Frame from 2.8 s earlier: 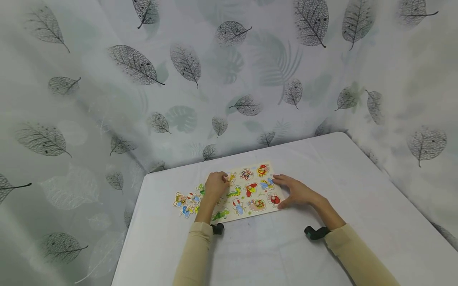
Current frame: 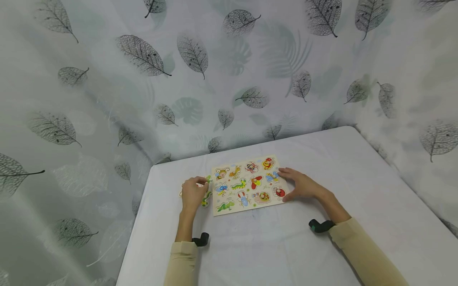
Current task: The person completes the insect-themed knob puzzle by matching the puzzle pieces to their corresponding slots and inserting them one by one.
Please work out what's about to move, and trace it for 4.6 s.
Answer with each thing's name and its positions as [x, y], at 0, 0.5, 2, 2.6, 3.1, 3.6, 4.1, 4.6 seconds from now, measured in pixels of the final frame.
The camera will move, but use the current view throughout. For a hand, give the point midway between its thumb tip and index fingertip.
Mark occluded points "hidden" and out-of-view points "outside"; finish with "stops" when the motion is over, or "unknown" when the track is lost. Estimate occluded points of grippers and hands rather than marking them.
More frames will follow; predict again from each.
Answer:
green grasshopper puzzle piece: [205, 181] [213, 187] [227, 203] stops
left hand: [209, 183] [216, 188] [227, 204] [228, 206] [228, 206] [229, 206] [216, 200] [196, 200]

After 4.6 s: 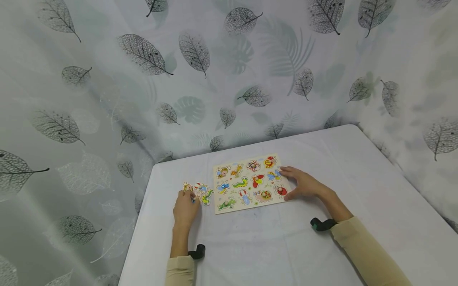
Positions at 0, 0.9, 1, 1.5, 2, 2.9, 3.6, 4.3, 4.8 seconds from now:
blue fly puzzle piece: [193, 199] [194, 197] [194, 197] [193, 196] [193, 194] [201, 189] [210, 188] [219, 187] [223, 186]
left hand: [197, 199] [197, 199] [197, 199] [195, 199] [196, 198] [204, 192] [212, 191] [218, 190] [223, 189]

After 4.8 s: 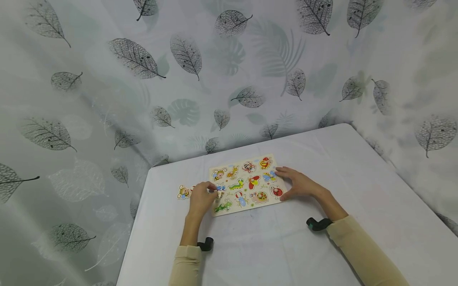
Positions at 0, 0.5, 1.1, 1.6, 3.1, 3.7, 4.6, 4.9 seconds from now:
left hand: [218, 192] [221, 191] [222, 191] [222, 190] [186, 194] stops

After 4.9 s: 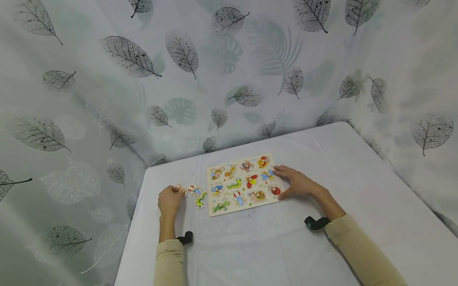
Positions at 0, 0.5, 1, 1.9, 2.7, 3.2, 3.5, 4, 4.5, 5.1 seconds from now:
yellow bee puzzle piece: [180, 190] [181, 187] [185, 186] [191, 183] [199, 179] [209, 176] [212, 174] [215, 174] stops
left hand: [181, 192] [183, 190] [187, 188] [193, 185] [201, 181] [207, 179] [210, 179] [213, 177] [216, 175] [218, 174]

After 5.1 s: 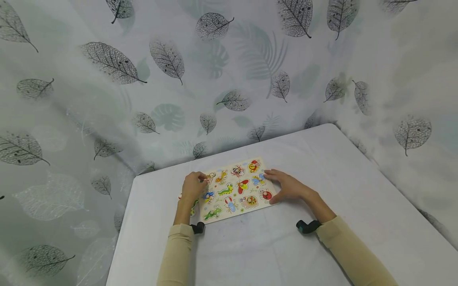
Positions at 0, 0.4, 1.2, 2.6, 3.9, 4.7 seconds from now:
blue stag beetle puzzle piece with red horns: hidden hidden hidden [185, 198] [187, 197] [197, 198]
left hand: [208, 180] [209, 180] [209, 180] [186, 198] [188, 196] [197, 197]

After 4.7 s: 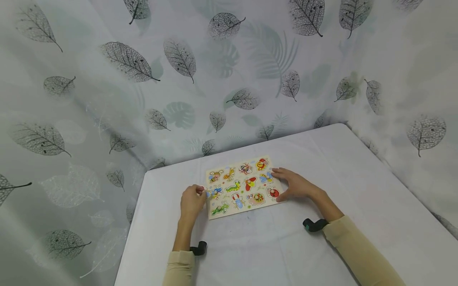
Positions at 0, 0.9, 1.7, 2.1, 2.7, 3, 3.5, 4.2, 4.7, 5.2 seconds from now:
blue stag beetle puzzle piece with red horns: [205, 193] [217, 195] [229, 199] [235, 200] stops
left hand: [206, 192] [218, 195] [230, 199] [235, 200] [239, 200] [239, 200] [239, 201] [206, 197] [202, 200] [201, 201]

